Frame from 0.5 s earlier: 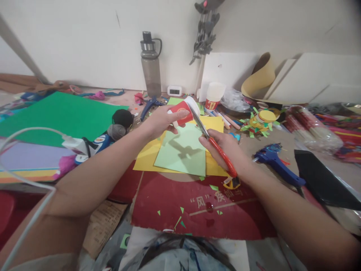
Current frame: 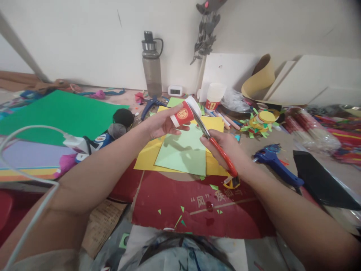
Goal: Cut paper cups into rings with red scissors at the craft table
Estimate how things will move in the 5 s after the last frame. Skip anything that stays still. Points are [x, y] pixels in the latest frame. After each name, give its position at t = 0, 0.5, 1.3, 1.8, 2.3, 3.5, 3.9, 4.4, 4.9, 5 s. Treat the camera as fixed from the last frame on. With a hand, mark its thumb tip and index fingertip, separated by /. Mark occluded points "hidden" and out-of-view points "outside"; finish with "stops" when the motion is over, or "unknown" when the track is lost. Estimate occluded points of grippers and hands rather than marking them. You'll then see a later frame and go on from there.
left hand: [185, 100]/[190, 113] [188, 105]/[187, 112] [190, 110]/[187, 116] [190, 111]/[188, 117] [190, 113]/[188, 117] [191, 119]/[186, 120] [185, 105]/[188, 118] [189, 115]/[185, 117] [191, 119]/[187, 120] [190, 120]/[187, 120]

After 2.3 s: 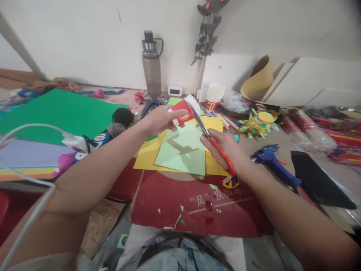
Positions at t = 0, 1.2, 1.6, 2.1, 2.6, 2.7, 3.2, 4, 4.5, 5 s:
left hand: [190, 113]/[188, 117] [191, 119]/[186, 120] [185, 105]/[188, 118] [189, 115]/[185, 117] [191, 119]/[187, 120] [190, 120]/[187, 120] [190, 121]/[187, 120] [191, 123]/[188, 121] [191, 122]/[186, 120] [187, 106]/[187, 119]

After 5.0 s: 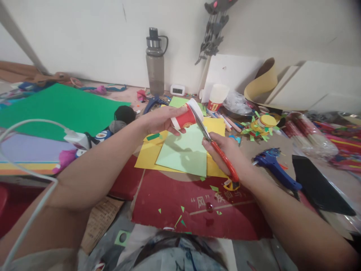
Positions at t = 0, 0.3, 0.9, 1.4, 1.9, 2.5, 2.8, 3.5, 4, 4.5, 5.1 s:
left hand: [191, 107]/[190, 119] [193, 113]/[189, 118] [193, 119]/[190, 120] [191, 114]/[191, 119] [193, 124]/[190, 123] [193, 124]/[189, 118] [195, 126]/[189, 121] [191, 112]/[192, 119] [192, 119]/[189, 121] [195, 123]/[191, 123] [193, 124]/[189, 120]

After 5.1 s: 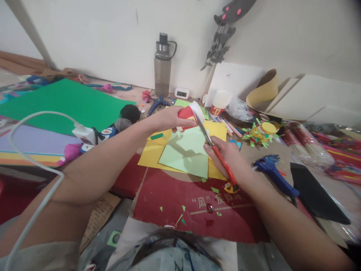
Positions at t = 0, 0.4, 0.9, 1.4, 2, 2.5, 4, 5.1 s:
red and white paper cup: [188, 117] [190, 118] [188, 119] [189, 118] [191, 119] [190, 118] [191, 115] [191, 108]
left hand: [198, 126]/[193, 122] [199, 128]/[192, 123] [196, 120]/[196, 119] [199, 127]/[194, 125] [200, 127]/[193, 124] [199, 121]/[194, 121] [201, 121]/[192, 122] [201, 111]/[198, 108]

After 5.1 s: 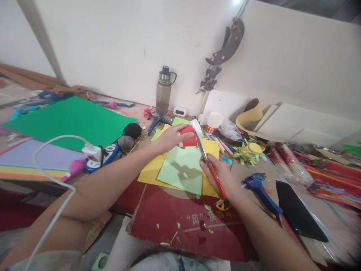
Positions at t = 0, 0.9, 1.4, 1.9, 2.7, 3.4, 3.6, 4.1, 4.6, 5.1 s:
red and white paper cup: [188, 135] [187, 134] [188, 134] [185, 139] [178, 180] stops
red-handled scissors: [209, 164] [208, 164] [209, 164] [210, 161] [223, 154] [224, 149] [218, 150] [218, 154] [211, 152] [213, 151]
white paper ring: hidden hidden hidden hidden [195, 140] [197, 131] [202, 129] [202, 134] [198, 132] [199, 133]
left hand: [196, 135]/[194, 131] [196, 136]/[194, 134] [197, 138]/[194, 139] [193, 140]/[189, 135] [188, 138]/[185, 136] [198, 139]/[193, 127] [201, 140]/[195, 125] [210, 147]/[205, 124] [208, 146]/[198, 122] [207, 148]/[202, 125]
right hand: [200, 163]/[206, 167] [200, 162]/[205, 168] [200, 160]/[205, 167] [201, 157]/[205, 166] [211, 150]/[216, 157] [217, 151]/[218, 139] [212, 150]/[212, 143] [207, 154]/[206, 149] [209, 153]/[210, 146] [213, 155]/[212, 148]

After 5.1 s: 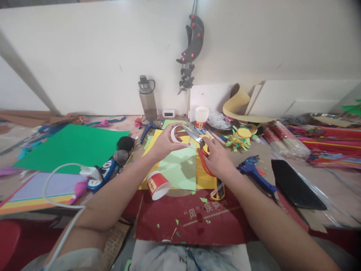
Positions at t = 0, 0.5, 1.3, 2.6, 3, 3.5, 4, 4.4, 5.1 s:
left hand: [190, 147]/[183, 126] [185, 147]/[183, 125] [181, 144]/[183, 124] [177, 141]/[183, 127] [178, 141]/[185, 127] [173, 136]/[183, 128] [170, 130]/[181, 129] [168, 128]/[183, 131] [177, 136]/[178, 118]

